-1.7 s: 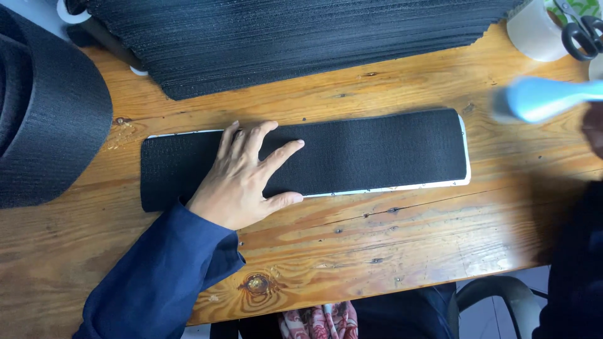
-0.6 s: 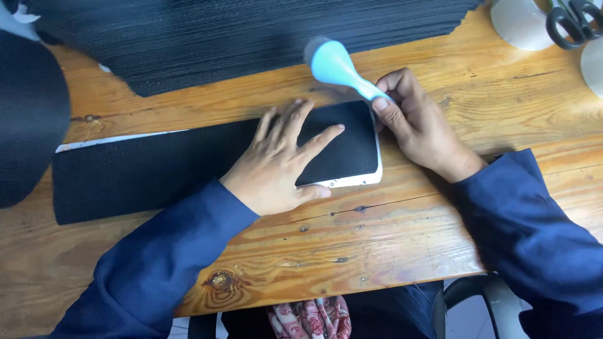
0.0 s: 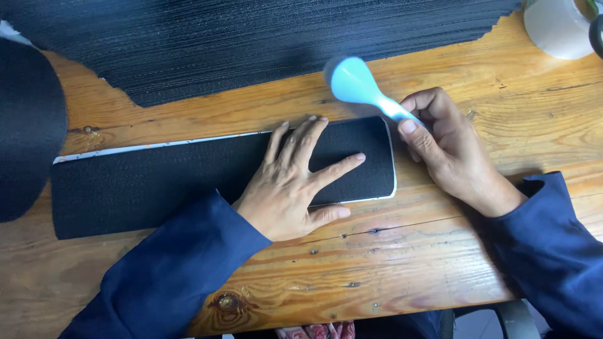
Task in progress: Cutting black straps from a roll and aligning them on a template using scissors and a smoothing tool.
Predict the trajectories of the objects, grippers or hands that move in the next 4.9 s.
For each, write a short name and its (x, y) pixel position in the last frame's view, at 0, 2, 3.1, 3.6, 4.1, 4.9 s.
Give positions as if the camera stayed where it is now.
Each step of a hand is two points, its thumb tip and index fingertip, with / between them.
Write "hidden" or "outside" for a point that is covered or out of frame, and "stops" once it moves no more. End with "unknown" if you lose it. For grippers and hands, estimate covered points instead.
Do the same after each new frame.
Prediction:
black strap piece: (221, 177) (77, 119) (321, 223) (312, 220) (314, 224) (292, 219)
light blue smoothing tool: (372, 94) (438, 118) (420, 116) stops
black-handled scissors: (597, 33) (597, 33) hidden hidden (403, 154) (353, 174)
left hand: (344, 205)/(363, 155) outside (296, 204)/(303, 166) (289, 206)/(284, 210) (293, 213)/(300, 198) (272, 181)/(279, 182)
right hand: (405, 121)/(405, 115) (421, 105)/(431, 74) unknown

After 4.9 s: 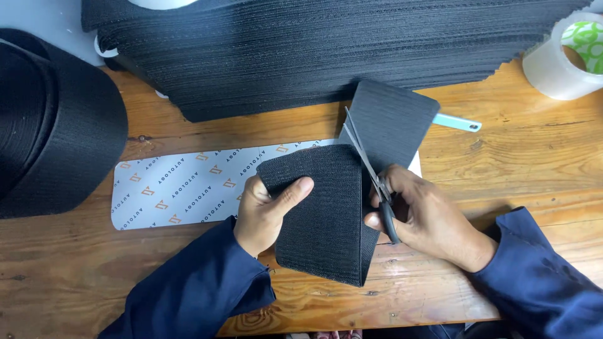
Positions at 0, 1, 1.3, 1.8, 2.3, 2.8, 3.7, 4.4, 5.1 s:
left hand: (310, 182)/(315, 185) (308, 180)/(312, 176) (311, 184)/(311, 166) (311, 184)/(313, 156) stops
right hand: (367, 221)/(380, 207) (371, 223)/(389, 206) (368, 224)/(398, 206) stops

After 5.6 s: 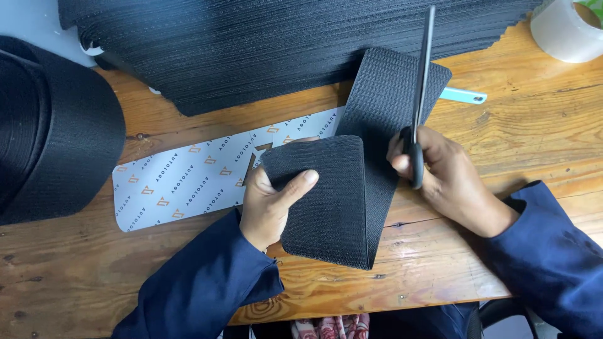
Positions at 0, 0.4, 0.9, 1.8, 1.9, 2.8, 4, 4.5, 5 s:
black strap piece: (330, 205) (352, 210) (351, 214) (322, 248) (332, 240) (332, 251) (317, 245) stops
black-handled scissors: (417, 118) (417, 141) (425, 150) (450, 127) (450, 127) (394, 146) (376, 162) stops
left hand: (318, 169)/(312, 152) (324, 199)/(340, 148) (316, 270)/(388, 227) (339, 108)/(317, 117) (354, 126)/(342, 131) (373, 161)/(373, 153) (344, 152)/(343, 141) (345, 156)/(351, 146) (344, 155)/(348, 147)
right hand: (388, 158)/(395, 156) (380, 182)/(384, 178) (387, 203)/(394, 205) (406, 174)/(402, 166) (405, 178)/(401, 168) (371, 174)/(381, 164) (392, 194)/(408, 176) stops

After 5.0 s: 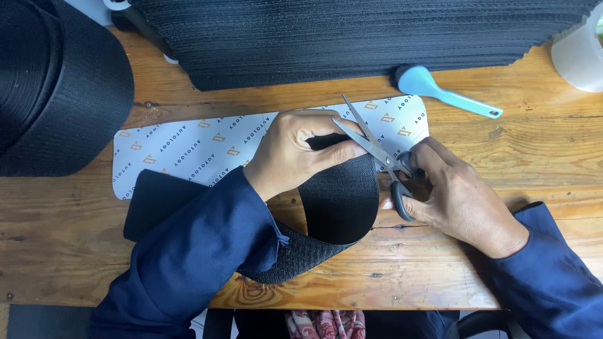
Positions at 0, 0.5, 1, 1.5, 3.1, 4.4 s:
black strap piece: (322, 238) (321, 239) (322, 238) (321, 240) (321, 308) (379, 246)
black-handled scissors: (388, 161) (389, 161) (389, 161) (441, 119) (419, 157) (435, 141)
left hand: (364, 149)/(368, 142) (363, 149)/(371, 138) (363, 149)/(371, 139) (364, 147)/(365, 140) (112, 223)/(52, 91) (376, 168)/(391, 139)
right hand: (400, 194)/(415, 179) (394, 194)/(417, 180) (390, 198)/(419, 180) (416, 159)/(425, 159) (394, 184)/(411, 150) (394, 172)/(410, 160)

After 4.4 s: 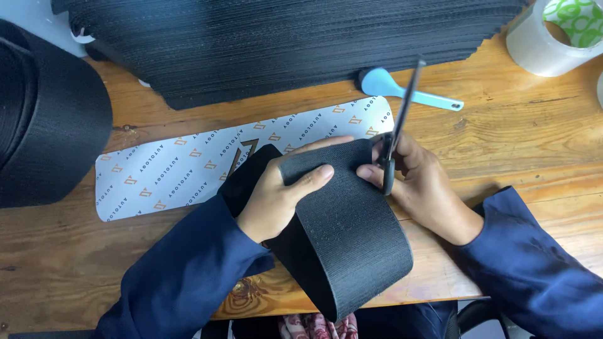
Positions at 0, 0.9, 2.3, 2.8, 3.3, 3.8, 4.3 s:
black strap piece: (349, 245) (321, 231) (313, 235) (314, 235) (313, 235) stops
black-handled scissors: (396, 139) (363, 160) (361, 161) (361, 160) (364, 160) (370, 157) (366, 160)
left hand: (334, 170)/(347, 142) (295, 154)/(312, 127) (291, 157)/(315, 132) (291, 158)/(317, 134) (291, 158)/(317, 133) (288, 154)/(314, 126) (285, 155)/(313, 125)
right hand: (360, 173)/(376, 159) (375, 190)/(391, 181) (369, 201)/(388, 184) (366, 203)/(389, 183) (367, 203)/(384, 182) (367, 196)/(387, 184) (368, 200)/(390, 184)

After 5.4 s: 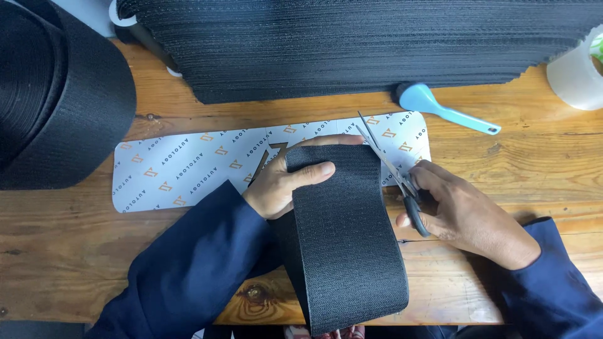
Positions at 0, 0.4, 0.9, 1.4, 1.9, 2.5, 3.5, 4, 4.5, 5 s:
black strap piece: (349, 252) (349, 253) (348, 251) (348, 250) (349, 251) (350, 252) (373, 270) (391, 299) (367, 277) (356, 249)
black-handled scissors: (398, 177) (397, 177) (395, 172) (395, 171) (396, 173) (440, 153) (432, 160) (427, 168) (412, 180) (391, 187)
left hand: (333, 169)/(360, 141) (332, 170)/(359, 141) (333, 168)/(358, 140) (332, 167)/(357, 140) (333, 168)/(357, 140) (336, 170)/(361, 141) (355, 213)/(384, 135) (395, 198)/(397, 180) (377, 184)/(362, 161) (358, 176)/(340, 163)
right hand: (398, 219)/(416, 202) (399, 218)/(417, 202) (398, 215)/(418, 196) (398, 215)/(420, 198) (398, 217)/(421, 198) (423, 184)/(428, 183) (401, 201)/(412, 205) (397, 210)/(394, 204) (398, 215)/(411, 214) (391, 230)/(415, 208)

